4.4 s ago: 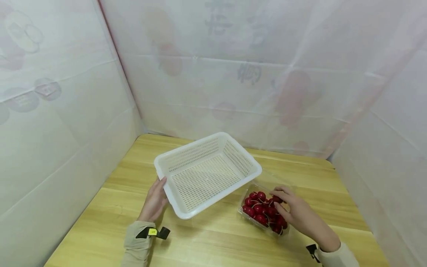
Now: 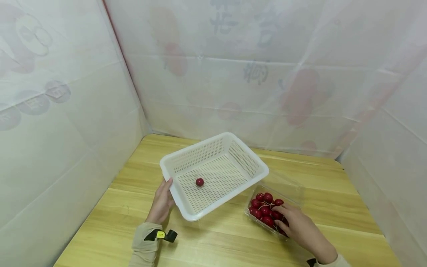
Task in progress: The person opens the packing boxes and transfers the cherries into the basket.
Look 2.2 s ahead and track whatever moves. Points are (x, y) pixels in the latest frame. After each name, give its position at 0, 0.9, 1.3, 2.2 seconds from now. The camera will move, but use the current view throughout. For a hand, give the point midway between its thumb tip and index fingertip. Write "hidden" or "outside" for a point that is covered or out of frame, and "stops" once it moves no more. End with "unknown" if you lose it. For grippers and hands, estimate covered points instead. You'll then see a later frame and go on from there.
red cherry: hidden (291, 207) (297, 195) (253, 154)
right hand: (278, 220) (292, 209) (299, 200) (253, 158)

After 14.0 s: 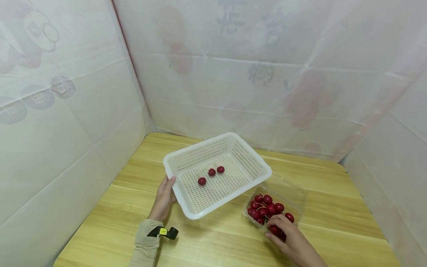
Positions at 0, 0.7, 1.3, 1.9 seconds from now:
red cherry: (274, 229) (301, 207) (286, 166) (249, 152)
right hand: (269, 236) (297, 211) (281, 170) (247, 155)

